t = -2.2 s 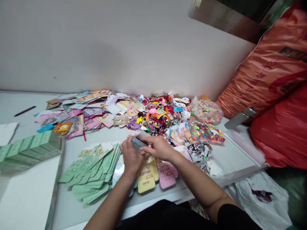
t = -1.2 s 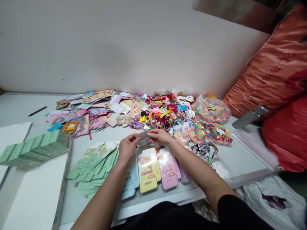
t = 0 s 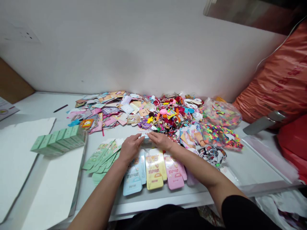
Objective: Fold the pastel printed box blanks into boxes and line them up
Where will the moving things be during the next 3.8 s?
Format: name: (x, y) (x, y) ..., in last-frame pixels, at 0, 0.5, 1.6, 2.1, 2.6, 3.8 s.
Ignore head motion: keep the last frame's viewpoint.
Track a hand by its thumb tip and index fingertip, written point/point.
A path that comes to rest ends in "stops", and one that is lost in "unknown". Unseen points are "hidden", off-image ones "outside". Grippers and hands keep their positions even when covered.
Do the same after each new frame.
light blue printed box: (146, 138) (145, 132) (33, 165) stops
stack of light blue box blanks: (134, 174) (134, 174) (130, 178) (133, 177) (127, 196) (138, 162)
left hand: (141, 141)/(146, 138) (142, 133)/(142, 127) (125, 170)/(125, 162) (126, 184)/(129, 186) (133, 210)/(120, 187) (144, 173)/(130, 167)
right hand: (150, 140)/(146, 136) (145, 144)/(150, 124) (136, 188)/(134, 153) (135, 186)/(134, 154) (130, 218)/(123, 214) (146, 174)/(144, 173)

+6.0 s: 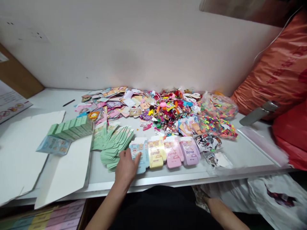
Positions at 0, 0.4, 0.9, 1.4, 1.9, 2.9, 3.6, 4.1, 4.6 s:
light blue printed box: (139, 153) (140, 154) (140, 149) (144, 130) (154, 127) (150, 127) (151, 128) stops
left hand: (139, 153)/(131, 151) (134, 154)/(130, 153) (133, 155)/(132, 152) (151, 138)/(155, 127) (156, 127)/(157, 126) (149, 123)/(150, 123) (149, 126)/(149, 125) (151, 128)/(152, 127) (151, 131)/(153, 130)
right hand: (201, 212)/(197, 202) (154, 159)/(154, 157) (144, 153)/(147, 141) (147, 128)/(150, 119) (152, 118)/(150, 119) (154, 122)/(152, 125) (155, 126)/(151, 125) (159, 128)/(156, 128) (158, 132)/(155, 128)

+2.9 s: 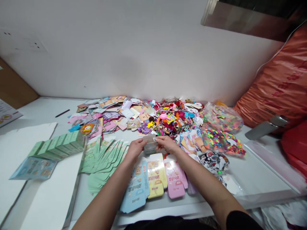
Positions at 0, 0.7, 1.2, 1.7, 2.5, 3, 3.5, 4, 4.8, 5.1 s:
light blue printed box: (150, 145) (151, 146) (154, 147) (153, 147) (156, 152) (164, 153) (162, 150) (161, 148) (167, 151) (172, 153)
small pastel card packet: hidden hidden hidden hidden hidden hidden (189, 139) (193, 134) (175, 149) (177, 150)
left hand: (149, 141)/(149, 140) (149, 144)/(149, 142) (151, 147)/(152, 145) (151, 150)/(153, 148) (151, 141)/(152, 144) (168, 162)/(163, 142) (168, 156)/(159, 138) (166, 154)/(156, 137) (168, 156)/(166, 140) (172, 158)/(169, 141)
right hand: (154, 139)/(152, 142) (155, 143)/(151, 142) (159, 146)/(156, 146) (159, 150)/(155, 145) (159, 157)/(155, 147) (171, 146)/(167, 152) (189, 135)/(191, 137) (198, 128)/(196, 131) (183, 149)/(180, 146) (181, 156)/(177, 149)

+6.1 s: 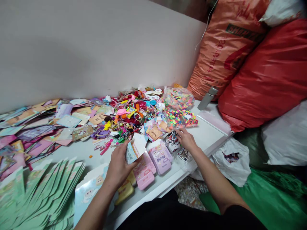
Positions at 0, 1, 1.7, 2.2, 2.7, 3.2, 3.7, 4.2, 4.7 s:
light blue printed box: (134, 149) (136, 150) (125, 146) (124, 147) (124, 148) (109, 160) (80, 164) (73, 164) (76, 165)
small dark sticker: (176, 133) (145, 139) hidden hidden hidden hidden hidden hidden hidden
small colorful trinket: hidden hidden hidden (172, 112) (133, 133) hidden hidden hidden hidden
left hand: (136, 158)/(130, 140) (136, 156)/(132, 138) (131, 151)/(121, 136) (130, 152)/(120, 138) (127, 152)/(116, 140) (110, 167)/(105, 151) (94, 162)/(72, 154) (88, 163)/(66, 155) (89, 165)/(69, 157)
right hand: (178, 136)/(175, 131) (149, 135)/(149, 137) (172, 119)/(173, 117) (173, 113)/(172, 114) (133, 132)/(132, 132) (104, 172)/(104, 167) (117, 128)/(119, 127) (125, 117)/(124, 117) (114, 146)/(116, 148)

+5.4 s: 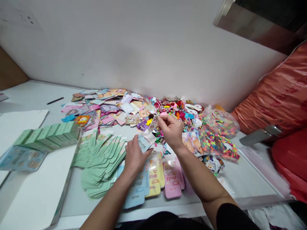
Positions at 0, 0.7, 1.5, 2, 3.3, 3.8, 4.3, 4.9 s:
light blue printed box: (145, 142) (148, 142) (146, 142) (144, 141) (143, 140) (150, 142) (150, 145) (151, 148)
keychain with beige charm: (154, 124) (156, 125) (149, 135) (146, 135) (149, 136) (154, 139) (153, 142) hidden
left hand: (150, 147)/(139, 136) (156, 148)/(145, 137) (153, 146)/(141, 135) (151, 145)/(138, 134) (150, 143)/(140, 136) (152, 146)/(149, 140) (154, 149)/(154, 143) (156, 151)/(154, 144)
right hand: (159, 118)/(158, 120) (166, 114)/(163, 114) (152, 135)/(149, 136) (150, 141)/(149, 135) (153, 140)/(150, 138) (160, 134)/(158, 136) (156, 141)/(153, 142) (154, 152)/(153, 144)

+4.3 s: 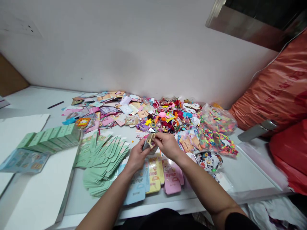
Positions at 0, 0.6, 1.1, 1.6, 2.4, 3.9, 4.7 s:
light blue printed box: (149, 144) (149, 147) (148, 139) (150, 145) (151, 143) (103, 136) (33, 181)
left hand: (153, 147)/(153, 141) (154, 149)/(153, 143) (148, 139)/(146, 134) (148, 140)/(147, 138) (147, 139)/(148, 137) (101, 138)/(102, 133) (131, 189)/(128, 178)
right hand: (154, 139)/(151, 141) (152, 149)/(151, 143) (155, 139)/(157, 131) (152, 143)/(151, 141) (152, 140)/(148, 138) (157, 136)/(152, 130) (142, 196)/(141, 156)

